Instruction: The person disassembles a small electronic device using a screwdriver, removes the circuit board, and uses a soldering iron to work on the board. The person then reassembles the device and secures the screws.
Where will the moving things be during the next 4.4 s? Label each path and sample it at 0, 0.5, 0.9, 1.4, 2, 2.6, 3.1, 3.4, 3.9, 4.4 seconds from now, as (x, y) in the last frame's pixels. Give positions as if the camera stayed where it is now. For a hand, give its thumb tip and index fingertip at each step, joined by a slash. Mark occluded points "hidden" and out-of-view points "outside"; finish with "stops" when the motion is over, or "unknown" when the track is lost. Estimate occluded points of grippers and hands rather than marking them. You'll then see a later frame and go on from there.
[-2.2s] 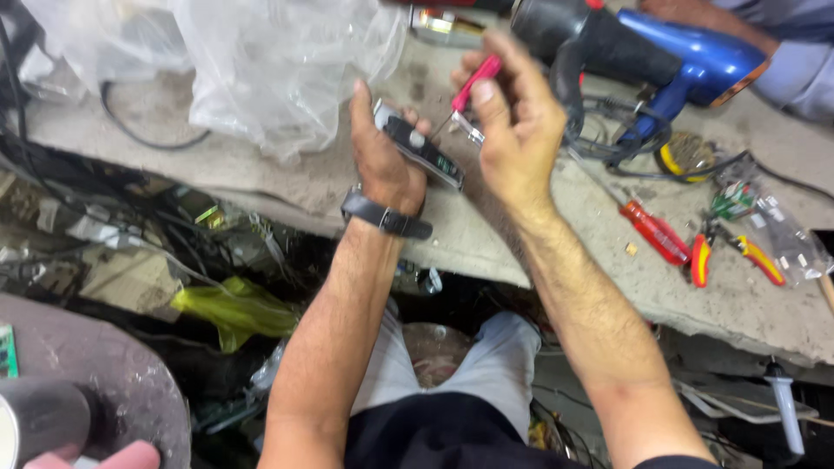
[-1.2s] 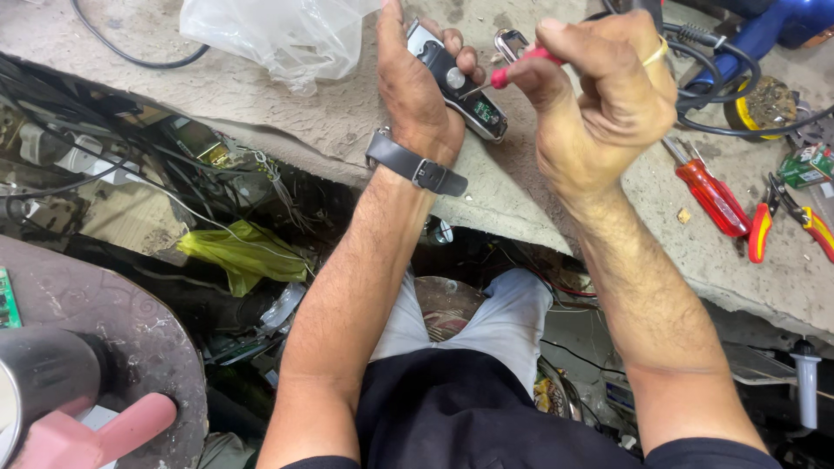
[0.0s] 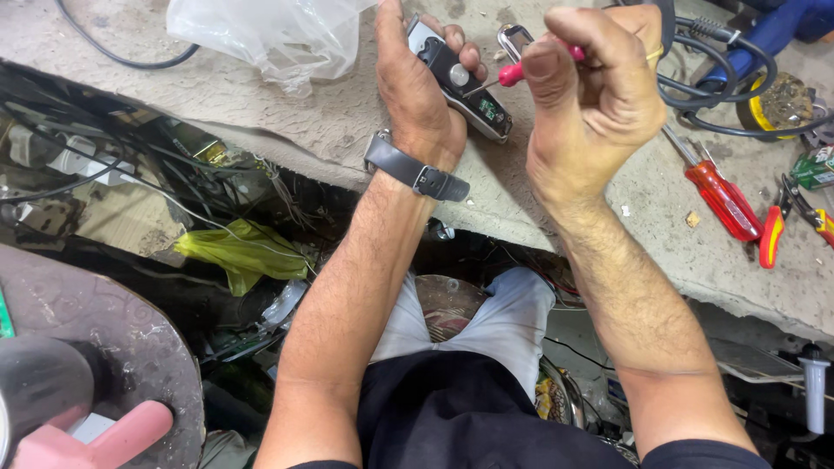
small pink screwdriver: (519, 72) (527, 49) (530, 40) (527, 48) (525, 40) (620, 28) (530, 79) (508, 42) (514, 38) (581, 33)
black inner cover with round button: (461, 79) (459, 78) (462, 76) (462, 78) (464, 77) (466, 70) (467, 62) (452, 39) (458, 44) (457, 78)
left hand: outside/(430, 33) outside/(427, 30) outside/(438, 29) outside/(444, 24) outside/(445, 22) outside/(439, 21) outside/(440, 29) outside/(443, 31) (387, 4)/(441, 30) outside/(435, 36)
right hand: (541, 56)/(563, 4) (547, 44)/outside (552, 44)/outside (554, 37)/outside (549, 29)/outside outside (477, 98)/(489, 52) (456, 68)/(468, 31) (467, 64)/(478, 40) outside/(555, 1)

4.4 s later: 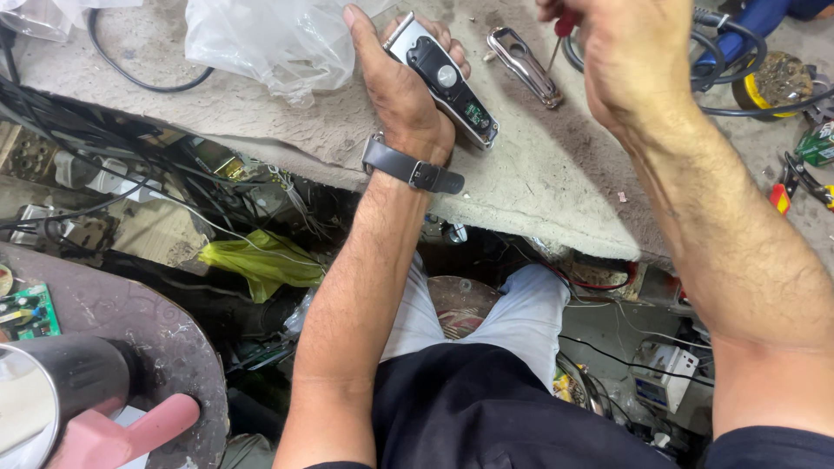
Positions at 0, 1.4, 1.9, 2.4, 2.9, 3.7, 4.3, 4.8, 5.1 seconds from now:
silver hair trimmer body: (444, 81) (428, 92) (432, 89) (428, 86) (421, 68) (438, 54) (462, 34) (453, 38) (486, 49)
small pink screwdriver: (563, 29) (529, 57) (544, 61) (572, 75) (554, 139) (507, 183) (556, 98) (546, 132) (690, 20)
black inner cover with round button: (448, 81) (442, 88) (448, 86) (436, 83) (420, 64) (426, 42) (465, 10) (461, 11) (500, 29)
green circuit board with blue battery: (474, 115) (458, 126) (461, 120) (459, 114) (452, 94) (465, 67) (484, 46) (502, 26) (532, 55)
left hand: (343, 17)/(425, 44) (306, 20)/(401, 40) (316, 12)/(405, 39) (317, 19)/(400, 39) (319, 3)/(391, 24) outside/(403, 13) (463, 5)/(444, 0) (476, 34)/(430, 0) (511, 61)/(468, 10)
right hand: outside/(536, 1) (490, 68)/(510, 55) (510, 71)/(530, 62) (530, 87)/(557, 75) (507, 134)/(543, 121) (484, 121)/(483, 124) (511, 42)/(530, 47) (511, 77)/(528, 75) (608, 39)/(610, 15)

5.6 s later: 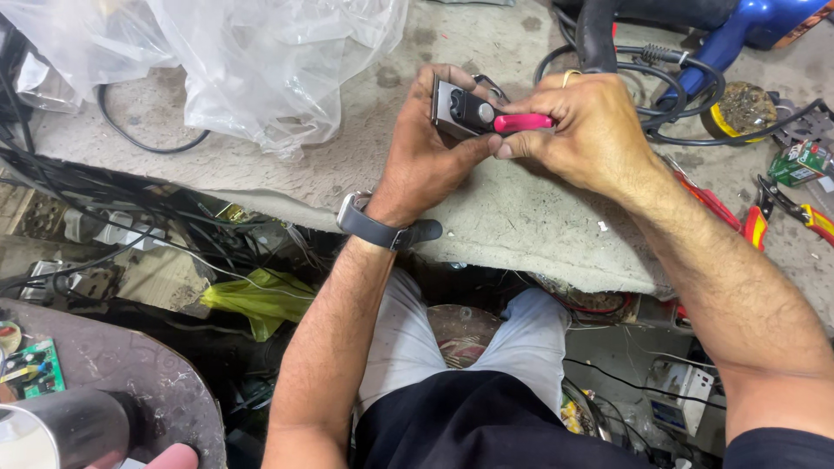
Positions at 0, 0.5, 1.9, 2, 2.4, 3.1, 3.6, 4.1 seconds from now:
silver hair trimmer body: (474, 117) (474, 121) (465, 142) stops
small pink screwdriver: (524, 124) (525, 126) (510, 60) (526, 67) (607, 106) (622, 109) (615, 112) (611, 114)
black inner cover with round button: (480, 112) (482, 114) (472, 78) (491, 89) stops
left hand: (503, 141)/(472, 85) (499, 145)/(469, 94) (464, 161)/(451, 93) (458, 160)/(445, 90) (460, 163)/(450, 90) (462, 162)/(447, 84) stops
right hand: (500, 154)/(503, 114) (503, 157)/(509, 123) (484, 103)/(513, 63) unknown

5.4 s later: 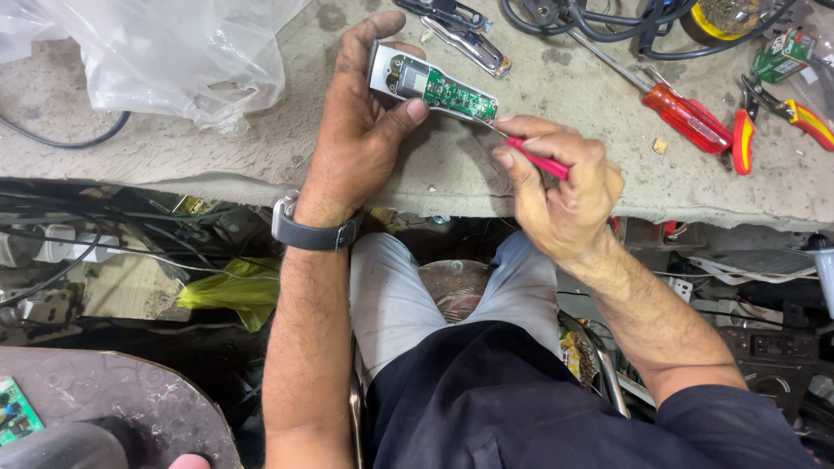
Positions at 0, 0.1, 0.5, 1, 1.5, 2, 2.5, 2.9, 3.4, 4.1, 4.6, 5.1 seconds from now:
silver hair trimmer body: (434, 86) (435, 88) (438, 97) (436, 101) (436, 100) (435, 101) (432, 101) (438, 105) (453, 105) (423, 91) (421, 90) (423, 82)
small pink screwdriver: (528, 154) (532, 149) (533, 139) (565, 149) (563, 149) (532, 174) (520, 188) (544, 102) (523, 77) (544, 69) (496, 78) (529, 78)
green circuit board with blue battery: (460, 98) (460, 99) (466, 106) (463, 108) (464, 107) (463, 108) (461, 106) (466, 102) (465, 99) (439, 79) (436, 79) (443, 88)
left hand: (425, 109)/(394, 26) (429, 111)/(397, 33) (432, 121)/(403, 51) (428, 125)/(400, 63) (429, 124)/(401, 69) (426, 124)/(399, 72) (423, 122)/(398, 63) (432, 134)/(404, 82) (439, 138)/(442, 83) (430, 118)/(406, 65) stops
right hand: (499, 149)/(541, 139) (506, 147)/(543, 135) (519, 142)/(542, 127) (551, 146)/(581, 140) (544, 146)/(576, 141) (510, 171)/(544, 164) (503, 187)/(526, 177) (515, 109)/(509, 97) (500, 81)/(496, 90) (519, 80)/(535, 91) (464, 77)/(482, 95) (482, 79)/(505, 91)

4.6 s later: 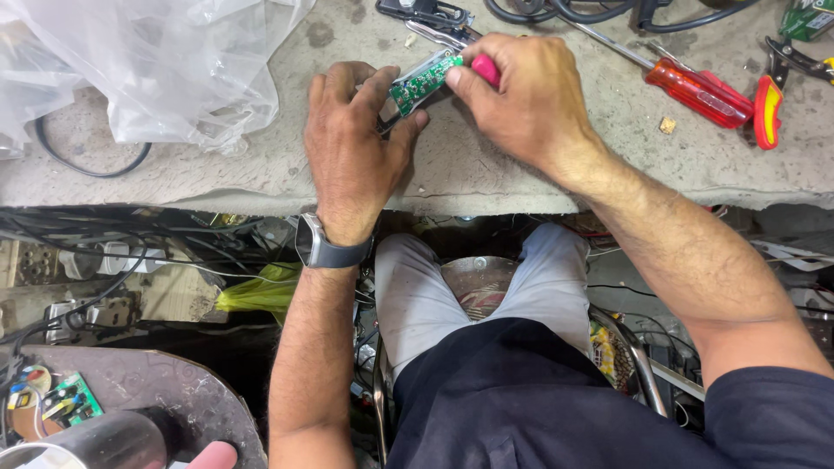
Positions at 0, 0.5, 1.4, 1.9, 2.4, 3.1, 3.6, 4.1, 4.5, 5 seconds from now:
silver hair trimmer body: (412, 91) (413, 84) (414, 65) (403, 63) outside (415, 103) (419, 104) (422, 101) (394, 102) (408, 99)
small pink screwdriver: (486, 70) (519, 66) (486, 126) (483, 87) (534, 36) (510, 35) (568, 56) stops
green circuit board with blue battery: (426, 79) (433, 87) (427, 116) (429, 92) (449, 41) (385, 79) (387, 92) (375, 88) (362, 84) (375, 78)
left hand: (422, 122)/(395, 69) (423, 117)/(391, 67) (410, 119)/(384, 73) (405, 116)/(361, 59) (412, 56)/(425, 10) (385, 84)/(371, 52) (376, 103)/(363, 78) (374, 85)/(366, 60) (372, 98)/(357, 78) (373, 86)/(353, 65)
right hand: (453, 74)/(475, 89) (470, 74)/(496, 83) (439, 150)/(447, 90) (441, 111)/(446, 73) (464, 54)/outside (493, 63)/(503, 24) (637, 149)/(661, 126) outside outside unknown

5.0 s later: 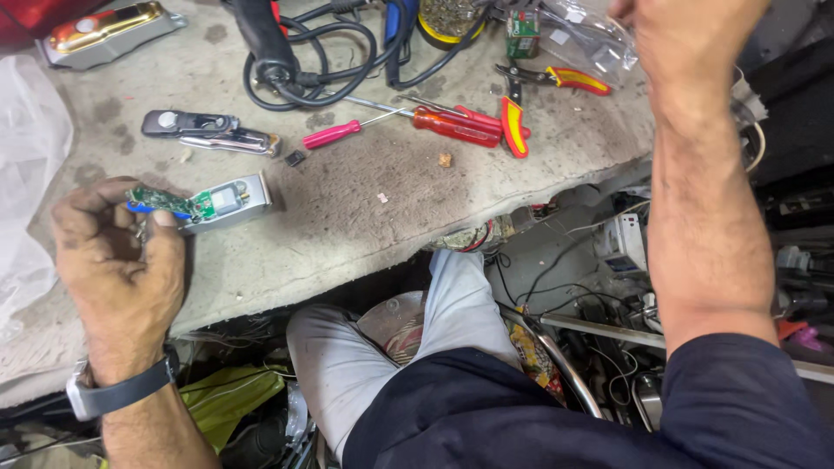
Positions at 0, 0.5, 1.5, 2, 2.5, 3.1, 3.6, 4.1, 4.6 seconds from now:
silver hair trimmer body: (208, 208) (234, 213) stops
green circuit board with blue battery: (160, 203) (176, 193) (186, 196) stops
soldering iron with light blue handle: hidden hidden (324, 154) (332, 196) (331, 197) (334, 206) (334, 206) (337, 210) (337, 213)
left hand: (161, 211)/(128, 200) (168, 202)/(158, 180) (182, 202)/(166, 173) (179, 196)/(166, 169) (181, 195)/(167, 168) (179, 194)/(165, 166) (180, 194)/(162, 164) (177, 194)/(164, 172) (181, 197)/(169, 177)

